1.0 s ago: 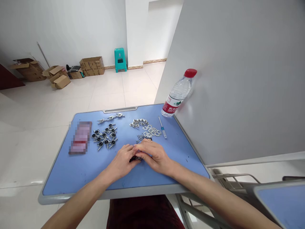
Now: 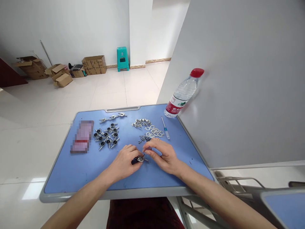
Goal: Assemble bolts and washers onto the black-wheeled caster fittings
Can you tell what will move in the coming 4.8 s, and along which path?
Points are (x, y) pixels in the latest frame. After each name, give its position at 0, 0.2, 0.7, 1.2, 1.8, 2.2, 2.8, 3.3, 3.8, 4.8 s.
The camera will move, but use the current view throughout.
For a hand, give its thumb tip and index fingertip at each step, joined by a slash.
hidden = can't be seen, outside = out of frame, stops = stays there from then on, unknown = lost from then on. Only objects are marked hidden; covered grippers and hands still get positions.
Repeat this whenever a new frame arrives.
black and silver caster fitting: (139, 159) (139, 159) (139, 158) (136, 153) (136, 153) (137, 153) (137, 153) (134, 153) (135, 154) (124, 127)
small dark-handled screwdriver: (145, 152) (145, 153) (145, 152) (142, 150) (142, 150) (142, 150) (142, 150) hidden hidden (151, 143)
left hand: (140, 160)/(143, 160) (140, 160)/(144, 159) (140, 160)/(142, 160) (139, 156)/(140, 153) (139, 157)/(139, 154) (139, 156)/(138, 154) (139, 155)/(138, 155) (138, 153)/(135, 156) (138, 155)/(138, 155) (125, 128)/(127, 127)
right hand: (148, 150)/(144, 151) (148, 150)/(144, 151) (148, 152)/(142, 152) (148, 149)/(139, 146) (148, 145)/(141, 144) (146, 148)/(139, 148) (146, 149)/(139, 149) (141, 151)/(133, 151) (141, 149)/(135, 151) (160, 138)/(156, 133)

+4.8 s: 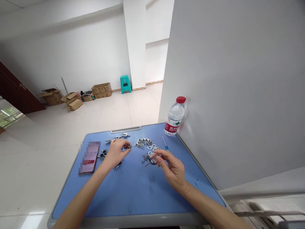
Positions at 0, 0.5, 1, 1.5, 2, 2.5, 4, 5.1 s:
black and silver caster fitting: (128, 147) (127, 139) stops
black and silver caster fitting: hidden hidden hidden hidden (129, 178) (139, 177) stops
small dark-handled screwdriver: (151, 162) (151, 163) (158, 163) (158, 164) hidden hidden (150, 178) hidden
left hand: (129, 148)/(130, 147) (125, 140)/(128, 139) (120, 158)/(119, 159) (125, 172)/(124, 171) (131, 179)/(130, 179) (143, 172)/(135, 173) (139, 177)/(139, 176) (140, 177)/(141, 177)
right hand: (158, 157)/(154, 153) (157, 156)/(153, 152) (161, 154)/(157, 150) (161, 153)/(158, 150) (163, 148)/(159, 147) (159, 143)/(157, 144) (145, 175)/(148, 179) (147, 177)/(149, 182)

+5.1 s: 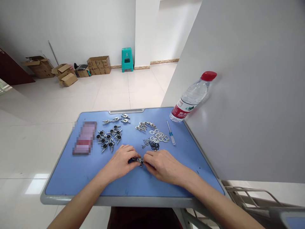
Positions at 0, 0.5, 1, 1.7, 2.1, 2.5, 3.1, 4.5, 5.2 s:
small dark-handled screwdriver: hidden hidden (163, 149) (173, 141) (168, 143) (163, 145) (168, 141) (149, 158) (150, 153)
black rubber washer: hidden hidden hidden hidden hidden hidden (158, 140) (140, 159) (139, 159)
left hand: (139, 161)/(140, 161) (138, 161)/(138, 161) (138, 160)/(139, 161) (137, 157)/(138, 160) (135, 159)/(139, 156) (135, 161)/(138, 154) (136, 162)/(139, 154) (134, 160)/(138, 158) (137, 161)/(139, 158)
right hand: (146, 161)/(148, 166) (153, 146)/(156, 150) (154, 147)/(156, 152) (164, 139)/(163, 141) (161, 145)/(156, 146) (158, 147)/(159, 147) (160, 141)/(158, 145) (148, 159)/(146, 163) (145, 152)/(142, 154)

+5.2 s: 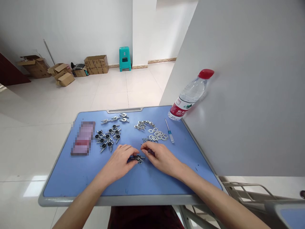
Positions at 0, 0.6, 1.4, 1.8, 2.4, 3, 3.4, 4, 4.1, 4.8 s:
small dark-handled screwdriver: (150, 152) (170, 137) hidden hidden hidden (160, 152) (157, 152) (155, 156) (154, 156) (152, 154)
screwdriver with blue and clear handle: (170, 132) (170, 132) (170, 132) (170, 132) (173, 124) (170, 132) stops
flat silver oval washer: hidden hidden hidden hidden (156, 136) (143, 153) (140, 152) (141, 161) (141, 159) (139, 159)
left hand: (136, 160)/(139, 157) (138, 159)/(139, 159) (128, 157)/(138, 155) (128, 152)/(135, 153) (131, 151)/(135, 152) (137, 153)/(137, 159) (138, 155)/(137, 162) (131, 160)/(139, 157) (132, 160)/(139, 158) (136, 160)/(140, 159)
right hand: (144, 150)/(141, 153) (161, 134)/(157, 137) (163, 134)/(159, 134) (160, 132)/(156, 129) (159, 135)/(158, 135) (142, 155)/(143, 156) (142, 153)/(142, 155) (146, 160)/(146, 165) (145, 159)/(145, 164) (145, 157)/(145, 159)

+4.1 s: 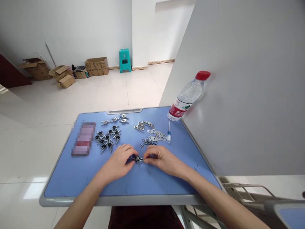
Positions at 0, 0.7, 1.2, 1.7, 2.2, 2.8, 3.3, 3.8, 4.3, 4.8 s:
small dark-handled screwdriver: (153, 156) (151, 154) (150, 160) (151, 163) (152, 166) (152, 164) (152, 164) stops
left hand: (131, 160)/(138, 158) (135, 161)/(139, 159) (138, 161)/(139, 160) (137, 159)/(140, 160) (137, 160)/(140, 161) (137, 161)/(140, 162) stops
right hand: (145, 159)/(144, 164) (144, 157)/(144, 160) (146, 162)/(145, 162) (147, 162)/(147, 164) (148, 163)/(148, 167) (148, 163)/(148, 166) (148, 143)/(143, 143) (147, 147)/(145, 148) (143, 157)/(140, 161) (146, 156)/(142, 162)

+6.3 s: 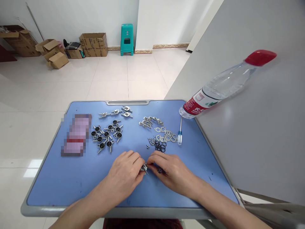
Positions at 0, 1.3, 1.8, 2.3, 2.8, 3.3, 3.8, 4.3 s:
small dark-handled screwdriver: (159, 170) hidden (159, 169) (154, 178) (165, 175) (161, 173) (160, 169) (157, 163)
right hand: (151, 164)/(149, 168) (154, 149)/(151, 150) (149, 165)/(149, 168) (152, 165)/(150, 172) (155, 166)/(149, 169) (149, 167)/(147, 169) (150, 165)/(149, 170) (148, 164)/(148, 170)

